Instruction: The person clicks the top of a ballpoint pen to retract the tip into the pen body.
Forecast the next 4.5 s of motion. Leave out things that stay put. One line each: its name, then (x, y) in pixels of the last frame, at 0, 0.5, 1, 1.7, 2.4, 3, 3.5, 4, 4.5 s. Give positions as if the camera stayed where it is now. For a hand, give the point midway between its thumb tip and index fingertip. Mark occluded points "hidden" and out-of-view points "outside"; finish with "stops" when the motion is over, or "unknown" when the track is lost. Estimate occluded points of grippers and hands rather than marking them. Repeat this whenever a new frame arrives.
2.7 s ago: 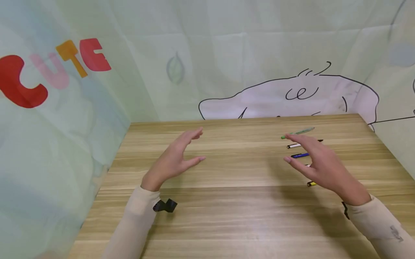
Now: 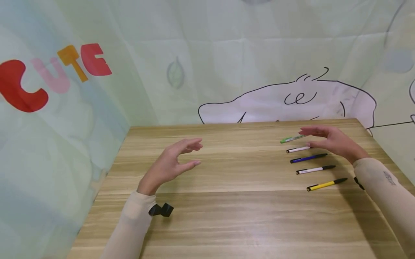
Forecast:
right hand: (294, 136) (293, 136) (291, 135) (288, 136) (286, 139) (286, 137) (286, 134) (285, 133) (285, 130)

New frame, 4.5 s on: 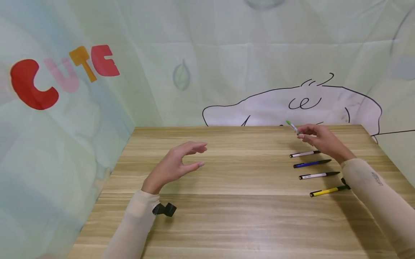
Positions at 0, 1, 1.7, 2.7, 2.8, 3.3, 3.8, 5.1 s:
green and clear pen: (298, 134) (294, 135) (290, 140) (288, 139) (287, 139) (285, 139) (283, 139) (278, 141)
left hand: (198, 154) (198, 152) (203, 148) (230, 141) (233, 140) (243, 138) (255, 139) (267, 138)
right hand: (289, 134) (283, 138) (280, 142) (278, 141) (278, 141) (274, 141) (273, 141) (268, 144)

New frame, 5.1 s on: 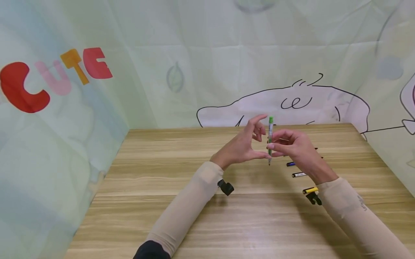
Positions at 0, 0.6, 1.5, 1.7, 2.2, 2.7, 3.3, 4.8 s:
green and clear pen: (270, 140) (270, 141) (268, 145) (268, 145) (266, 145) (266, 145) (269, 145) (286, 138)
left hand: (260, 137) (263, 138) (261, 140) (261, 140) (259, 140) (254, 138) (236, 143) (200, 155)
right hand: (261, 143) (260, 143) (258, 145) (257, 145) (256, 147) (255, 146) (259, 146) (275, 138)

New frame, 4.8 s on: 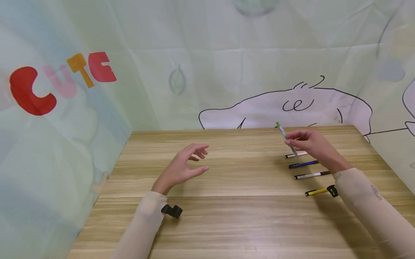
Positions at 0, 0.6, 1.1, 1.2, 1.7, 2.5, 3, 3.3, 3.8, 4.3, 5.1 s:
green and clear pen: (288, 140) (292, 138) (295, 139) (295, 140) (296, 142) stops
right hand: (277, 140) (281, 140) (284, 141) (285, 141) (287, 143) (287, 144) (287, 143) (290, 148) (292, 153) (292, 154) (293, 149)

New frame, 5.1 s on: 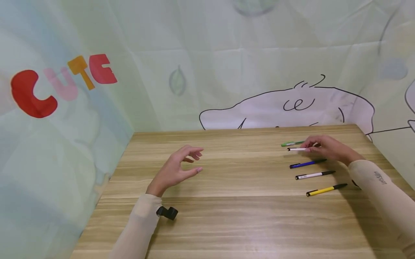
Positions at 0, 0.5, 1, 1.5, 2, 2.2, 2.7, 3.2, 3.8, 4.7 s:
white pen with black grip: (305, 150) (303, 145) (300, 141) (293, 140) (286, 140) (284, 139) (280, 140) (276, 140) (273, 140) (267, 140)
left hand: (196, 159) (197, 159) (200, 157) (206, 155) (211, 152) (213, 151) (219, 148) (231, 142) (247, 138) (257, 134)
right hand: (294, 148) (292, 146) (289, 141) (282, 141) (276, 141) (274, 142) (270, 142) (266, 143) (263, 142) (258, 142)

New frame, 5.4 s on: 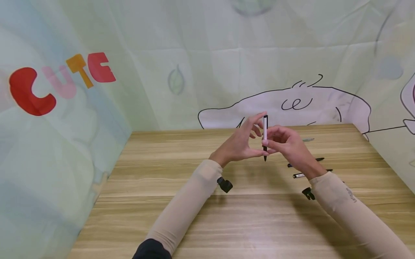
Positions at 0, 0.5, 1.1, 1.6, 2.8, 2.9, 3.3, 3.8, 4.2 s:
white pen with black grip: (265, 137) (264, 137) (265, 138) (265, 136) (273, 136) (274, 137) (277, 137) (283, 141) (288, 141)
left hand: (258, 134) (257, 133) (257, 133) (251, 131) (214, 144) (211, 145) (201, 148) (194, 150) (193, 151)
right hand: (254, 139) (254, 138) (254, 139) (255, 138) (263, 138) (264, 138) (267, 139) (272, 142) (277, 141)

